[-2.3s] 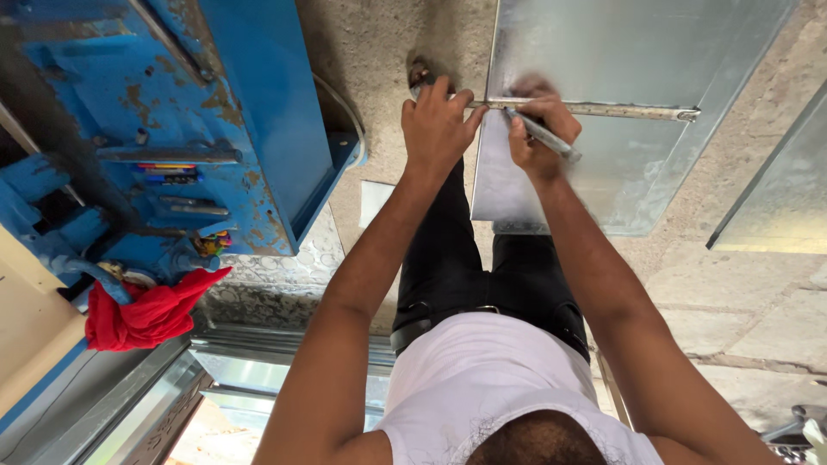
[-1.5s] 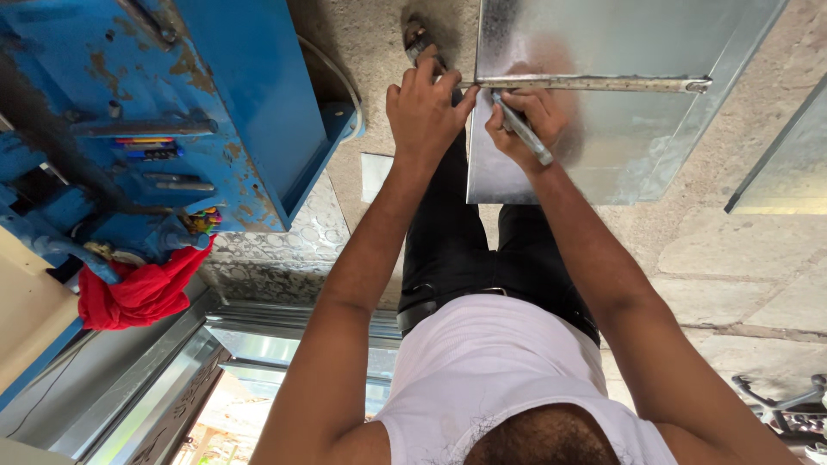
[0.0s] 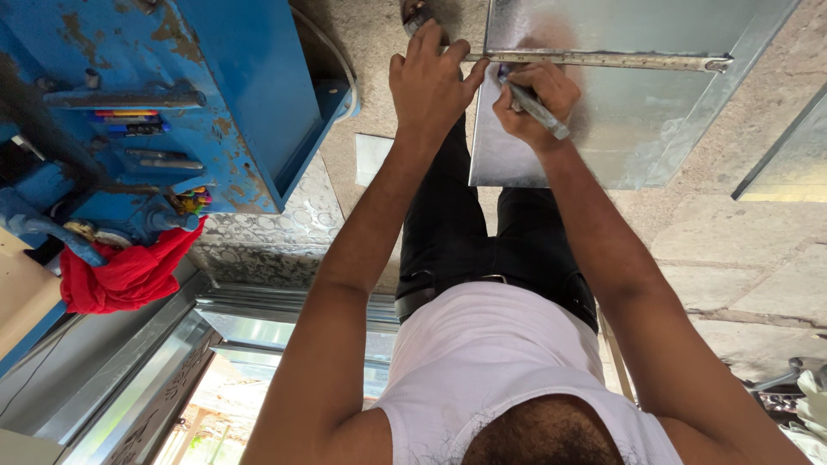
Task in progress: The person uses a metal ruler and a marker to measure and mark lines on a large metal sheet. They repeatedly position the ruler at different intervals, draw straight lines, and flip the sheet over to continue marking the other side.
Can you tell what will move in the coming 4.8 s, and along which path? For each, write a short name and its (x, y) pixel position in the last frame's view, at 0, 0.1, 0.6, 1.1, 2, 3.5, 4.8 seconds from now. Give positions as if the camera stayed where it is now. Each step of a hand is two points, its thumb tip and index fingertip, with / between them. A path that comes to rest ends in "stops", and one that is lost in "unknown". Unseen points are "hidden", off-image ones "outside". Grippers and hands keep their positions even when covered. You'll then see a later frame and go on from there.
metal tape measure: (597, 59) (596, 59) (591, 56) (591, 63) (481, 177) (374, 147) (438, 129)
gray marker: (535, 108) (537, 109) (574, 120) (629, 207) (759, 264) (565, 142) (642, 141)
notched galvanized metal sheet: (795, 155) (795, 155) (795, 155) (795, 155) (795, 155) (692, 144) outside
left hand: (484, 63)/(462, 52) (484, 63)/(462, 52) (484, 60)/(463, 47) (479, 70)/(459, 58) (492, 193)/(466, 163) (390, 154)/(377, 132) (466, 140)/(474, 131)
right hand: (503, 82)/(514, 76) (504, 86)/(514, 80) (539, 94)/(548, 94) (598, 182)/(605, 184) (772, 240)/(770, 227) (539, 155)/(556, 141) (630, 131)/(660, 127)

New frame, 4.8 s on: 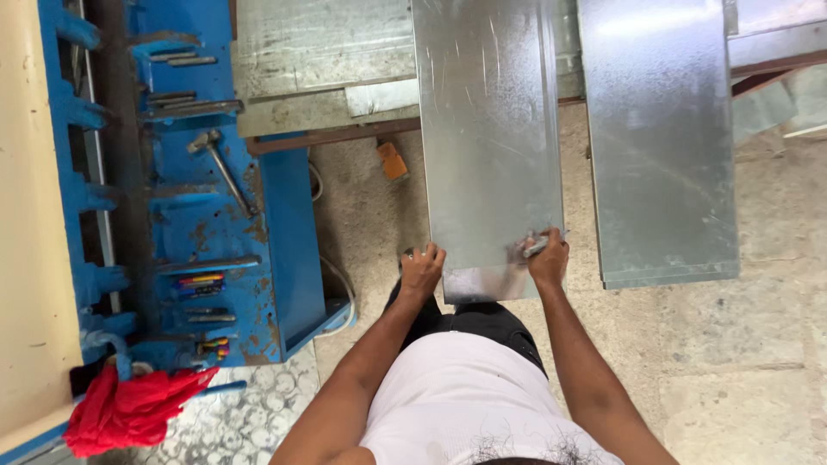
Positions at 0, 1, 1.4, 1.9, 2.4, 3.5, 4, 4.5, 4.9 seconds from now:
metal tape measure: (413, 253) (477, 233) (479, 164) (480, 156) (478, 153) (473, 147) (472, 148) (472, 149) (478, 161)
gray marker: (539, 244) (512, 230) (568, 161) (557, 159) (558, 158) (445, 167) (444, 166) (444, 168) (452, 177)
notched galvanized metal sheet: (488, 129) (493, 161) stops
left hand: (432, 260)/(436, 252) (489, 245)/(477, 204) (416, 173)/(409, 170) (420, 165)/(411, 158) (421, 161)/(408, 158) (416, 160)/(405, 156) (418, 161)/(404, 158) (417, 162)/(403, 159) (420, 171)/(407, 168)
right hand: (528, 238)/(544, 234) (490, 238)/(498, 215) (556, 149)/(565, 149) (552, 148)/(558, 147) (551, 144)/(559, 145) (427, 162)/(431, 158) (427, 161)/(431, 158) (428, 166)/(430, 162) (436, 174)/(437, 172)

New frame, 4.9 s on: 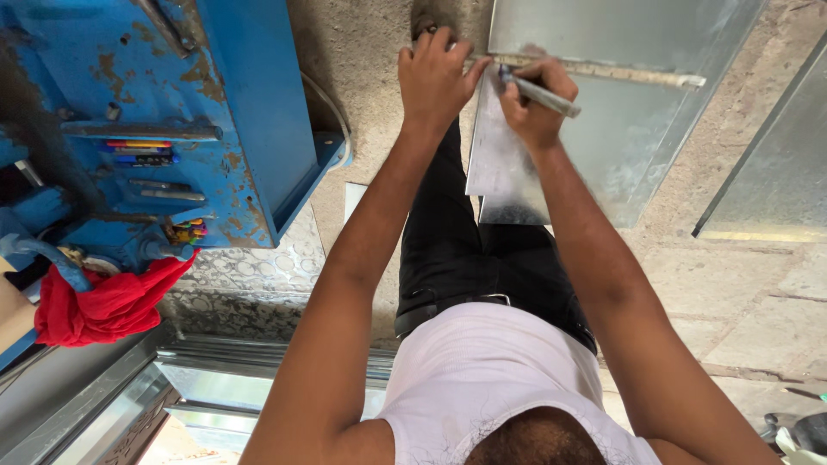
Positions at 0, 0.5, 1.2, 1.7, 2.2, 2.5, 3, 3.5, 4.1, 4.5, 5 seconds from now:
metal tape measure: (592, 70) (526, 69) (501, 203) (492, 195) (487, 189) (467, 206) (556, 216) (649, 209) (521, 177) (491, 158) (563, 196)
gray marker: (541, 94) (612, 226) (672, 266) (723, 185) (750, 178) outside (799, 180) (792, 179) (649, 188) (603, 192) (577, 199)
notched galvanized metal sheet: (778, 155) (778, 155) (778, 155) (778, 155) (778, 155) outside outside outside (719, 99) (682, 148) (706, 148)
left hand: (489, 61)/(466, 48) (476, 116)/(449, 77) (512, 218)/(483, 168) (501, 213)/(477, 161) (503, 203)/(486, 167) (482, 212)/(467, 184) (562, 223)/(569, 203) (684, 208)/(668, 179) (538, 186)/(534, 151) (504, 180)/(489, 139) (562, 213)/(573, 163)
right hand: (515, 79)/(519, 78) (586, 200)/(591, 194) (673, 244)/(681, 236) (693, 184)/(738, 174) (735, 167)/(748, 171) outside (810, 162)/outside (771, 165)/(810, 162) (633, 189)/(656, 170) (592, 184)/(602, 171) (557, 189)/(557, 179)

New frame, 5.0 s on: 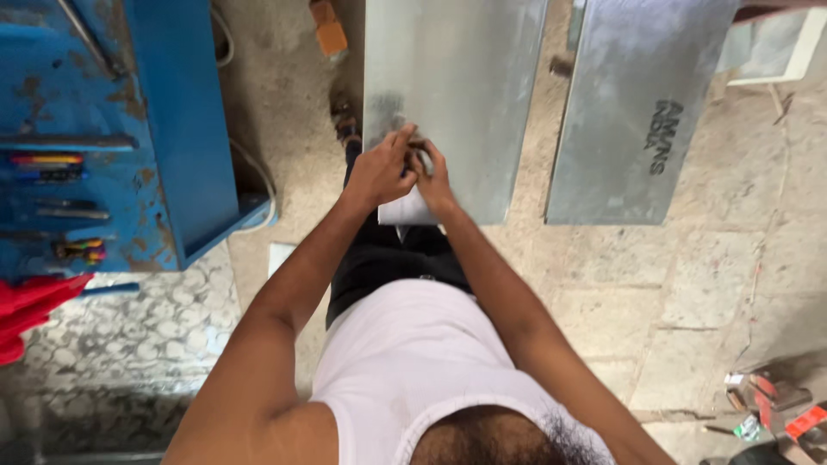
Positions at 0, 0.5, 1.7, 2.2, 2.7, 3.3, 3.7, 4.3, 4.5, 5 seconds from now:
metal tape measure: (411, 155) (404, 159) (417, 87) (428, 71) (430, 70) (431, 71) (431, 62) (445, 65) (446, 86) (449, 93)
gray marker: (425, 160) (438, 157) (520, 123) (521, 87) (523, 92) (524, 92) (480, 105) (436, 105) (472, 102) (519, 154)
left hand: (411, 166)/(408, 120) (411, 174)/(402, 121) (339, 75)/(331, 69) (348, 70)/(340, 64) (359, 72)/(348, 61) (358, 71)/(350, 64) (356, 65)/(350, 61) (376, 75)/(366, 72) (380, 89)/(370, 84) (375, 97)/(367, 94)
right hand: (406, 151)/(406, 145) (413, 160)/(420, 137) (502, 103)/(518, 105) (513, 75)/(526, 75) (512, 74)/(525, 75) (512, 77)/(526, 78) (472, 83)/(472, 77) (426, 79)/(433, 69) (466, 80)/(473, 72) (521, 133)/(526, 129)

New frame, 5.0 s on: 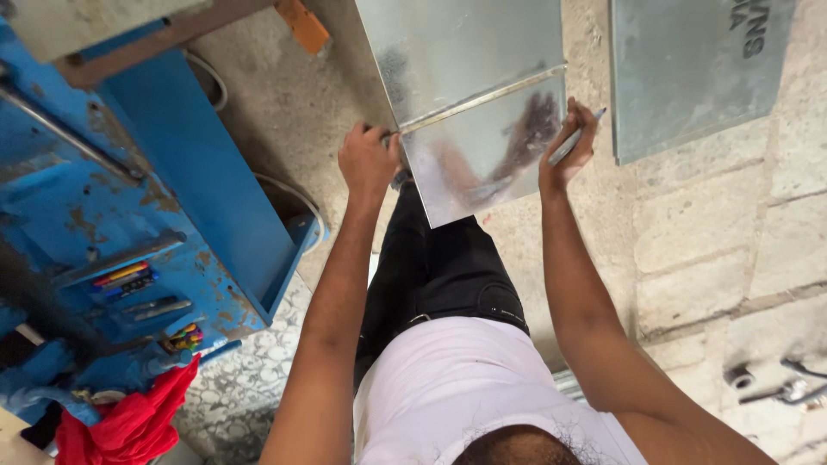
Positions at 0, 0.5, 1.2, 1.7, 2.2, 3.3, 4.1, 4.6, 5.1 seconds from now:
metal tape measure: (476, 101) (474, 120) (493, 126) (483, 81) (474, 72) (392, 11) (508, 78) (498, 75) (491, 70)
gray marker: (574, 139) (535, 162) (510, 161) (591, 77) (590, 60) (565, 111) (616, 114) (616, 63) (602, 59)
notched galvanized metal sheet: (468, 97) (499, 61) (506, 88) (510, 112) (510, 112) (523, 7) (532, 75) stops
left hand: (396, 136)/(386, 133) (434, 198)/(431, 198) (423, 178)/(412, 173) (405, 109)/(393, 105) (393, 101)/(383, 98) (395, 142)/(393, 139) (410, 111)/(403, 106) (407, 106)/(400, 103) (406, 103)/(400, 99)
right hand: (572, 117)/(576, 106) (522, 150)/(534, 133) (545, 130)/(554, 133) (578, 58)/(592, 49) (570, 34)/(589, 34) (543, 101)/(564, 72) (606, 88)/(618, 86) (601, 42)/(617, 36) (588, 35)/(602, 31)

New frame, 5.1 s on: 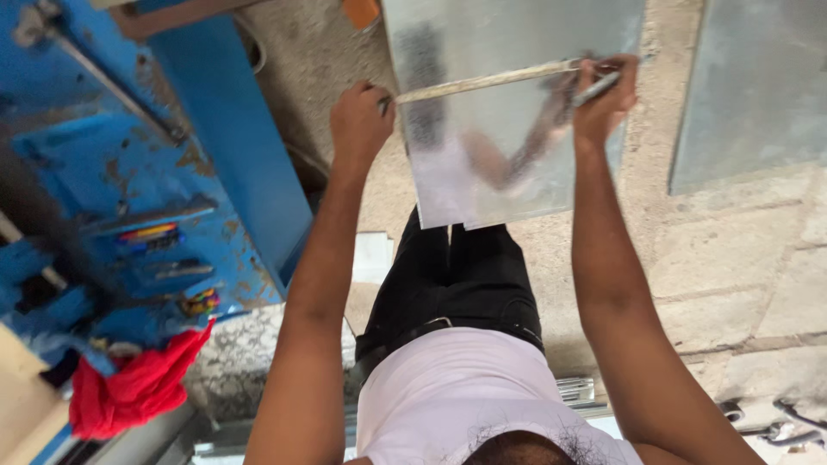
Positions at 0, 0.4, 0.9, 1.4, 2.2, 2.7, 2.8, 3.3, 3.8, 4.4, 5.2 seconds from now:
gray marker: (601, 87) (610, 87) (511, 127) (603, 97) (490, 135) (442, 112) (442, 112) (443, 116) (449, 117) (518, 240) (692, 202)
notched galvanized metal sheet: (514, 103) (514, 103) (514, 103) (514, 103) (514, 103) (514, 103) (514, 103) (514, 103) (514, 103) (514, 103) (525, 71)
left hand: (392, 103)/(387, 98) (394, 97)/(392, 89) (398, 93)/(398, 88) (401, 93)/(392, 92) (396, 93)/(393, 87) (394, 91)/(391, 85) (394, 91)/(391, 85) (394, 93)/(390, 88) (399, 93)/(395, 87) (376, 156)/(320, 120) (459, 223)/(427, 187)
right hand: (590, 60)/(605, 58) (599, 58)/(615, 59) (499, 104)/(508, 82) (595, 68)/(610, 65) (468, 102)/(460, 97) (416, 101)/(422, 94) (417, 101)/(422, 93) (417, 107)/(422, 97) (421, 113)/(428, 103) (499, 213)/(497, 200) (668, 185)/(700, 173)

